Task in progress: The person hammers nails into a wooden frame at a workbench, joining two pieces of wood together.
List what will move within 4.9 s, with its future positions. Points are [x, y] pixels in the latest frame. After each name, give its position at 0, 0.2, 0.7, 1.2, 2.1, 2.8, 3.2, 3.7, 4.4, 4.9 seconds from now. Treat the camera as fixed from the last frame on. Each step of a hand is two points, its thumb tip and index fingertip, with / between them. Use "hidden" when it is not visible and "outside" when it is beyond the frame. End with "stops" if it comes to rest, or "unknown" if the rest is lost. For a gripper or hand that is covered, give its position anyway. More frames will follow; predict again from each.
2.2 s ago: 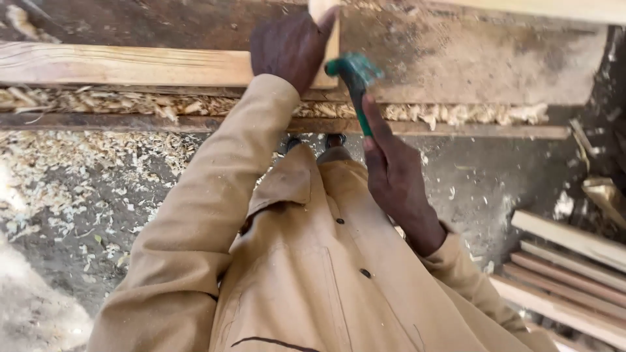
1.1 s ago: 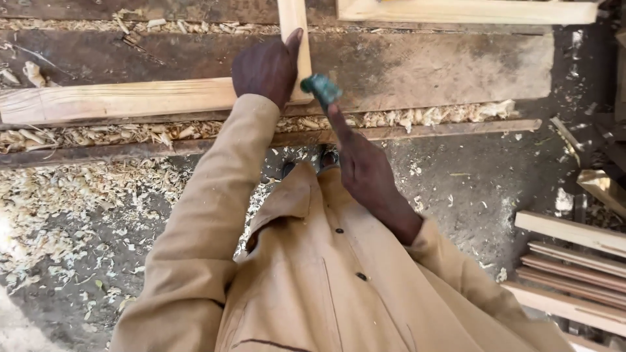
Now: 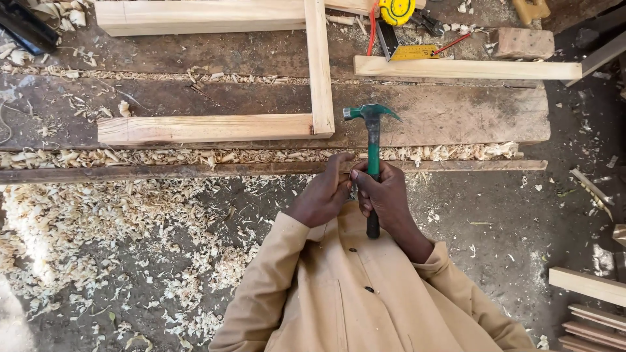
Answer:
green claw hammer: [373, 147] [365, 149] [355, 139] [351, 131] [365, 129] [380, 116] [370, 109] [339, 101] [355, 115] [342, 136]
left hand: [349, 184]/[354, 156] [346, 186]/[348, 172] [322, 145]/[323, 147] [318, 117]/[318, 123] [315, 123]/[320, 122] [326, 91]/[305, 101] [327, 93]/[296, 109] [326, 92]/[301, 114] [326, 91]/[300, 112] [328, 92]/[296, 112]
right hand: [354, 173]/[353, 171] [347, 178]/[348, 176] [357, 173]/[359, 154] [361, 175]/[360, 142] [368, 178]/[374, 147] [381, 170]/[390, 136] [375, 160]/[382, 125] [361, 126]/[348, 96] [366, 167]/[368, 132] [352, 176]/[349, 147]

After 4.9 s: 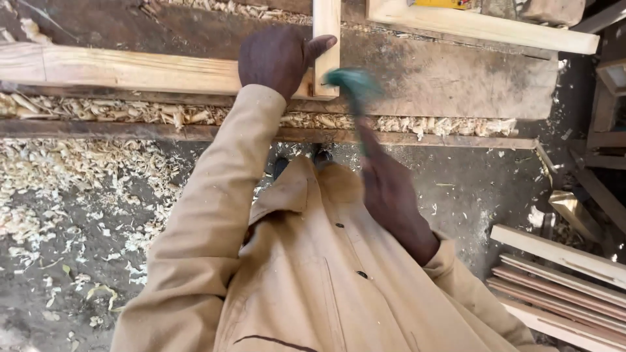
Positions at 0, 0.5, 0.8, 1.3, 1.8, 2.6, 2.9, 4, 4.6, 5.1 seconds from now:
green claw hammer: [358, 110] [378, 99] [376, 99] [352, 108] [386, 106] [387, 104] [376, 105] [372, 81] [372, 95] [402, 82]
left hand: [338, 44]/[291, 64] [337, 39]/[294, 68] [338, 41]/[296, 66] [294, 19]/[285, 41] [289, 56]/[305, 50] [357, 136]/[347, 153] [356, 145]/[357, 141] [333, 70]/[332, 68] [306, 41]/[327, 39] [300, 44]/[323, 36]
right hand: [365, 161]/[365, 125] [377, 156]/[385, 119] [374, 156]/[384, 119] [359, 152]/[361, 117] [363, 145]/[380, 122] [364, 140]/[366, 149] [368, 144]/[373, 145] [390, 146]/[385, 105] [387, 156]/[384, 116] [405, 151]/[406, 107]

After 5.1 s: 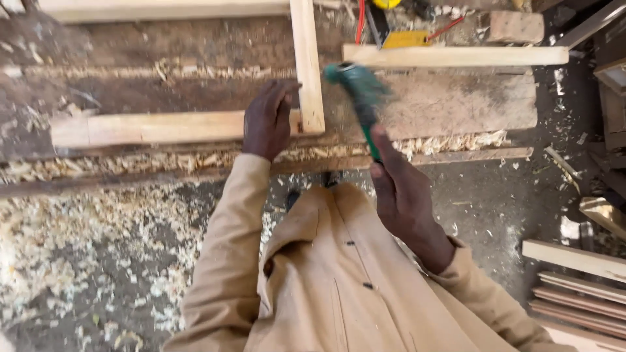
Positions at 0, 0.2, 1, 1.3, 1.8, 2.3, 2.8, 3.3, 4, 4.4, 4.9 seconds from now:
green claw hammer: [365, 111] [343, 120] [339, 129] [374, 99] [368, 19] outside outside outside outside outside outside
left hand: [284, 92]/[302, 83] [284, 92]/[301, 86] [279, 86]/[298, 77] [276, 73]/[290, 62] [349, 48]/[347, 29] outside outside outside outside outside outside
right hand: [378, 168]/[372, 131] [366, 161]/[353, 130] [360, 173]/[345, 140] [364, 141]/[365, 136] [363, 58]/[361, 62] [364, 4]/[362, 5] outside outside outside outside outside/[357, 1]

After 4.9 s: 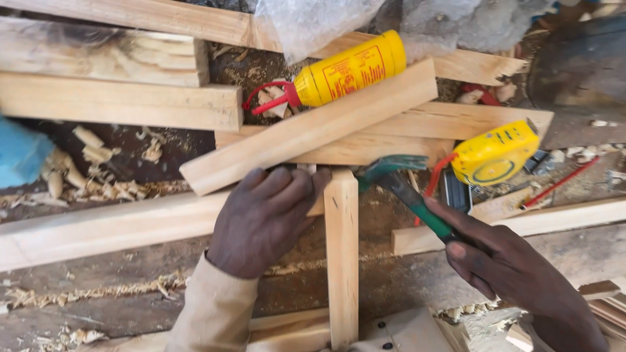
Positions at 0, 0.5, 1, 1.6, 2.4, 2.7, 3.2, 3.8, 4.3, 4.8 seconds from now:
green claw hammer: [411, 198] [417, 202] [422, 212] [416, 299] [395, 268] [399, 272] [378, 269] [375, 282] [420, 259] [425, 304]
left hand: [319, 198]/[325, 170] [321, 193]/[326, 167] [320, 222]/[330, 184] [341, 274]/[314, 201] [343, 269]/[323, 203] [342, 270]/[326, 205] [344, 269]/[320, 206] [332, 283]/[325, 206] outside/[452, 312] outside/[434, 306]
right hand: [452, 247]/[427, 196] [463, 242]/[433, 201] [438, 270]/[437, 218] outside/[433, 337] [415, 330]/[409, 287] [418, 331]/[414, 292] [401, 327]/[391, 285] [398, 330]/[384, 291] [384, 299]/[388, 291] [383, 334]/[384, 329]

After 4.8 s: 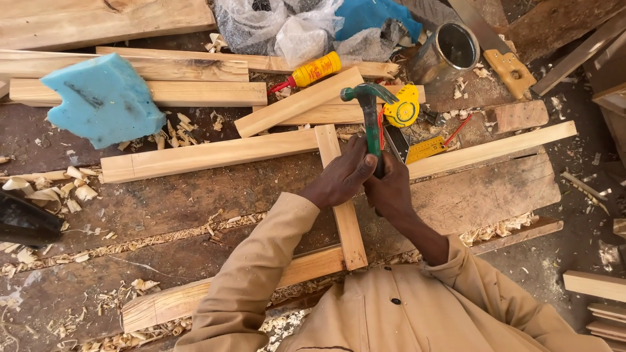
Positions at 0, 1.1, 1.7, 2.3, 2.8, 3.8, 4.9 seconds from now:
green claw hammer: [372, 127] [381, 136] [365, 154] [372, 151] [370, 147] [355, 154] [392, 145]
left hand: [372, 155]/[381, 138] [332, 130]/[335, 126] [332, 130]/[334, 135] [327, 135]/[331, 137] [346, 169]/[326, 122] stops
right hand: [359, 159]/[363, 171] [376, 171]/[376, 164] [382, 192]/[378, 158] [386, 196]/[384, 164] [380, 195]/[380, 165] [368, 190]/[362, 159] [389, 192]/[404, 165]

